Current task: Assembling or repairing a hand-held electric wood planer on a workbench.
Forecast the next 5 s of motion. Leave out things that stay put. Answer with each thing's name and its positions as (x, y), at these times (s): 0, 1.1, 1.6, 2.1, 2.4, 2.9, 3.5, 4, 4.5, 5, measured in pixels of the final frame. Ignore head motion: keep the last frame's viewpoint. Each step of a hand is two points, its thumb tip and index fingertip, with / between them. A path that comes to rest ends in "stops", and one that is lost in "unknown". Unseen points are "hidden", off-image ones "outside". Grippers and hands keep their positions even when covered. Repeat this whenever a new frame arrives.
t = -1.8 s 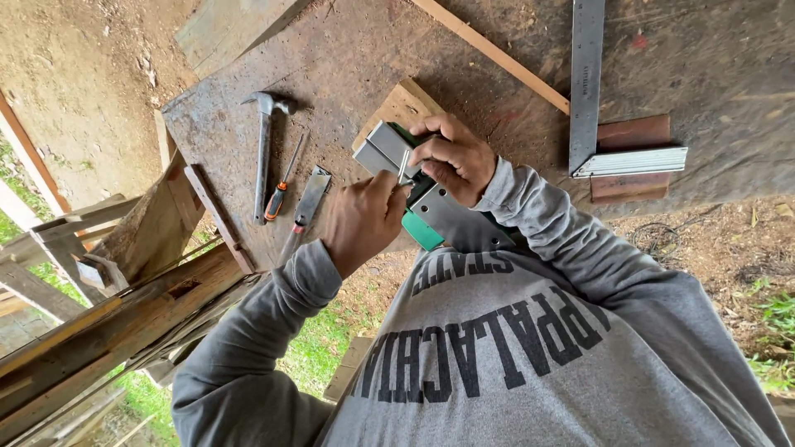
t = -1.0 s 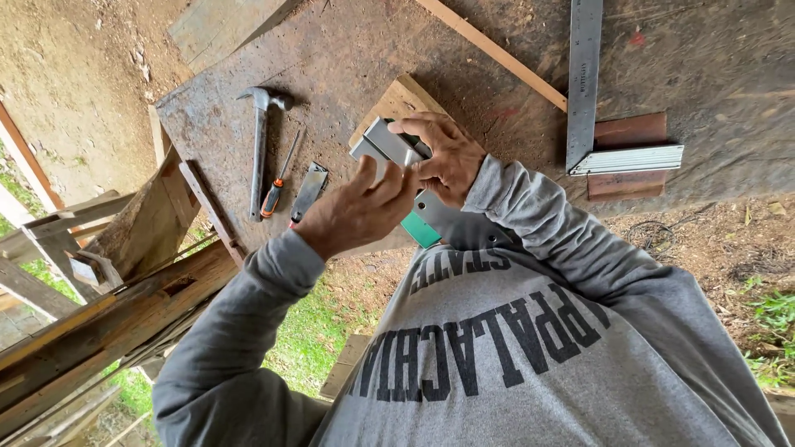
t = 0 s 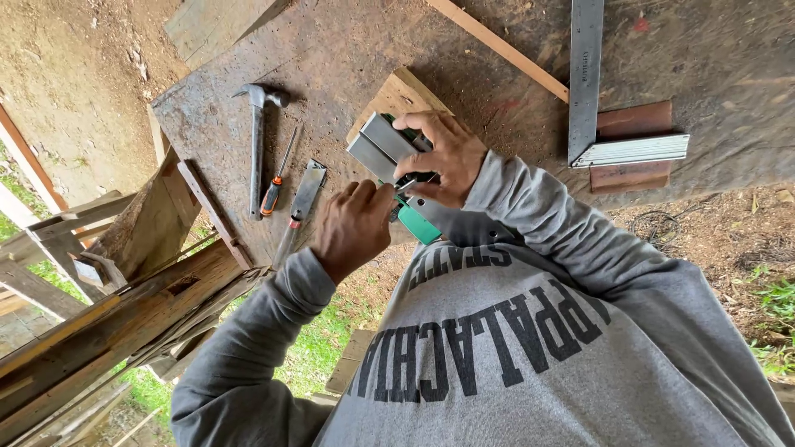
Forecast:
silver T-handle socket wrench: (401, 187) (380, 183) (379, 187) (379, 188) (378, 188) (379, 184) (381, 179) (379, 173) (353, 187) (334, 197)
left hand: (377, 205)/(383, 199) (358, 193)/(360, 174) (384, 194)/(365, 204) (379, 211)/(381, 193) (390, 204)/(370, 210) (384, 209)/(385, 194) (396, 199)/(375, 219) (383, 197)/(373, 213) (361, 201)/(347, 187) (402, 206)/(400, 186)
right hand: (407, 189)/(400, 169) (396, 196)/(397, 182) (397, 196)/(389, 183) (399, 195)/(397, 180) (399, 197)/(392, 182) (400, 192)/(402, 176) (394, 195)/(403, 174) (420, 176)/(404, 159) (422, 173)/(423, 162) (427, 174)/(422, 162)

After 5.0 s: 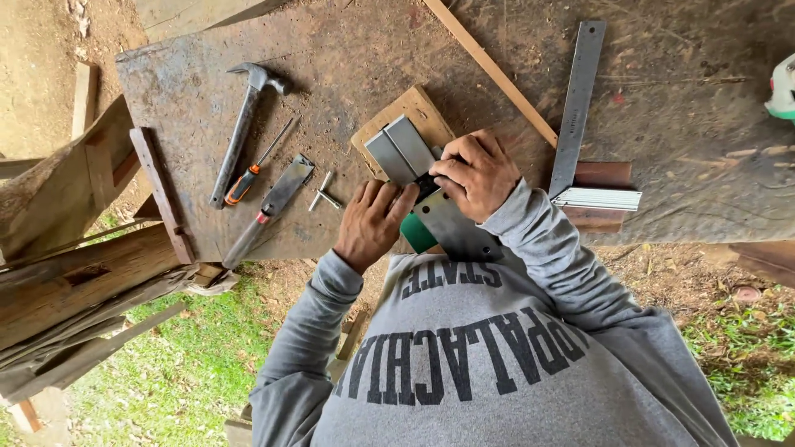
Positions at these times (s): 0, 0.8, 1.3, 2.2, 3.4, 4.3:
left hand: (405, 208)/(411, 187) (407, 203)/(407, 191) (407, 204)/(410, 189) (407, 203)/(410, 190) (427, 197)/(422, 180) (432, 195)/(425, 181)

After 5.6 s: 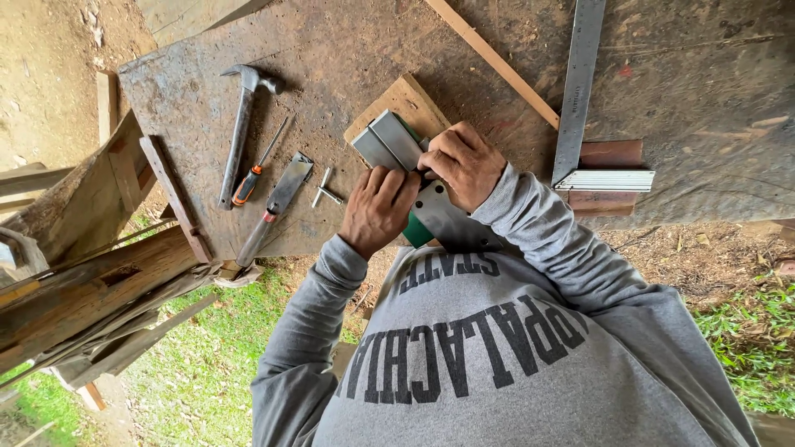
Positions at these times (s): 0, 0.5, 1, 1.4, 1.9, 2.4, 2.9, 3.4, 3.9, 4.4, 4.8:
left hand: (416, 191)/(416, 175) (407, 201)/(402, 185) (414, 197)/(399, 183) (419, 188)/(409, 177) (403, 205)/(406, 184) (421, 197)/(408, 173) (412, 201)/(404, 182) (414, 200)/(397, 187) (407, 199)/(401, 186) (405, 202)/(403, 189) (424, 202)/(395, 199)
right hand: (439, 167)/(426, 161) (425, 180)/(431, 163) (432, 170)/(425, 165) (433, 173)/(430, 162) (427, 181)/(428, 158) (436, 169)/(428, 161) (430, 171)/(429, 164) (440, 167)/(427, 167) stops

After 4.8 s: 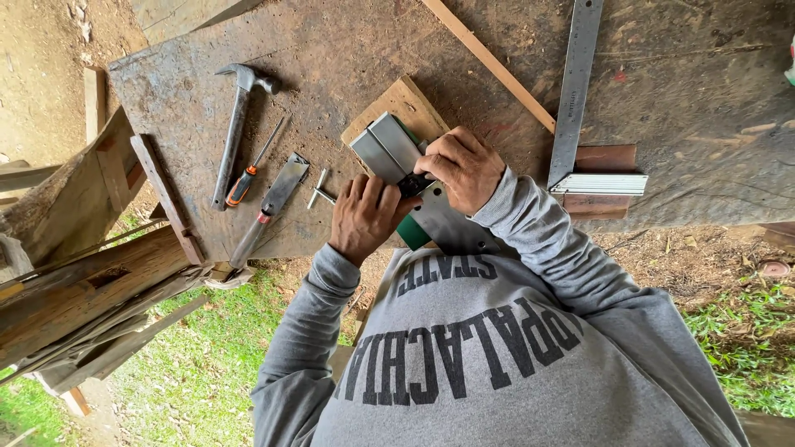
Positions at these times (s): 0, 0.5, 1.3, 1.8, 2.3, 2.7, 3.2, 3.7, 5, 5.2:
green and silver electric planer: (424, 191) (416, 187) (398, 191) (412, 188) (417, 194) (414, 225) stops
black clamp plate with three bolts: (412, 185) (403, 177) (317, 133) (331, 156) stops
metal planer blade with holder: hidden hidden (392, 187) (399, 199) (405, 210) (409, 219) (378, 269) (353, 287) (336, 266) (339, 266)
black blade-setting gauge block: hidden hidden (360, 213) (360, 213) (360, 213) (360, 213) (360, 213) (360, 213) (364, 258) (356, 261)
left hand: (419, 202)/(390, 198) (394, 189)/(380, 183) (314, 146)/(303, 151) (393, 211)/(392, 190) (406, 200)/(400, 198) (387, 231)/(388, 227) (365, 281)/(367, 277) (336, 301)/(342, 302) (328, 274)/(320, 252) (321, 279)/(313, 262)
right hand: (438, 164)/(422, 165) (418, 164)/(411, 156) (424, 159)/(421, 130) (429, 155)/(423, 139) (428, 157)/(426, 139) (456, 181)/(458, 159) (387, 281)/(393, 271) (358, 300)/(366, 290) (361, 270)/(364, 242) (351, 277)/(355, 249)

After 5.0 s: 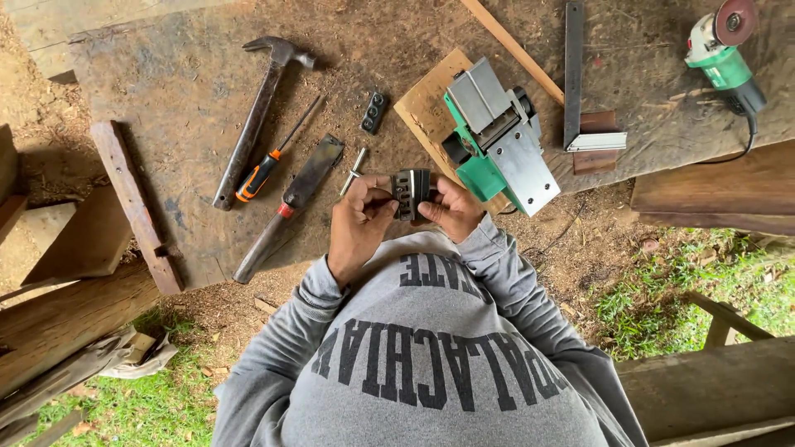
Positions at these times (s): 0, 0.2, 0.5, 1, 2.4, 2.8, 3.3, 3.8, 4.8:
metal planer blade with holder: (404, 195) (406, 196) (416, 194) (420, 194) (425, 160) (425, 159) (426, 158) (440, 157) hidden
black blade-setting gauge block: (420, 194) (418, 193) (419, 197) (423, 196) (427, 160) (427, 158) (428, 158) (443, 156) (429, 169)
left hand: (395, 206)/(387, 181) (397, 205)/(391, 183) (397, 210)/(386, 186) (400, 205)/(386, 183) (438, 178)/(405, 134) (436, 177)/(405, 131) (437, 177)/(413, 133) (421, 192)/(417, 122) (416, 195)/(417, 146)
right hand: (422, 203)/(414, 181) (419, 206)/(409, 186) (414, 207)/(413, 189) (415, 203)/(416, 185) (451, 166)/(429, 161) (450, 162)/(428, 159) (453, 160)/(430, 159) (447, 161)/(435, 148) (429, 182)/(431, 155)

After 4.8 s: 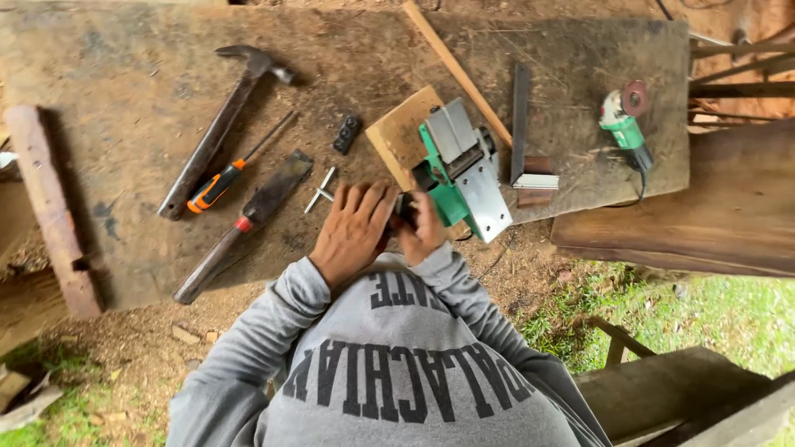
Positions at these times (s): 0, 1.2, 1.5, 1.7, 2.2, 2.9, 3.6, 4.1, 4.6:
green and silver electric planer: (465, 169) (442, 179) (448, 172) (448, 174) (460, 173) (461, 173) (455, 160) (451, 180) (462, 169)
silver T-handle socket wrench: (320, 191) (289, 190) (304, 195) (426, 177) (441, 161) (459, 142) hidden hidden hidden
black blade-setting gauge block: (402, 207) (374, 215) stops
left hand: (393, 232)/(400, 187) (287, 203)/(281, 199) (317, 190)/(312, 188) (434, 178)/(438, 170) (462, 164)/(470, 158) (474, 154)/(467, 156) (473, 152)/(468, 139) (459, 157)/(473, 147) (474, 152)/(495, 138)
right hand: (400, 219)/(403, 194) (455, 147)/(448, 141) (460, 145)/(447, 136) (458, 147)/(448, 138) (465, 142)/(452, 132) (464, 144)/(445, 141) (453, 152)/(457, 142) (446, 157)/(451, 152) (459, 154)/(461, 149)

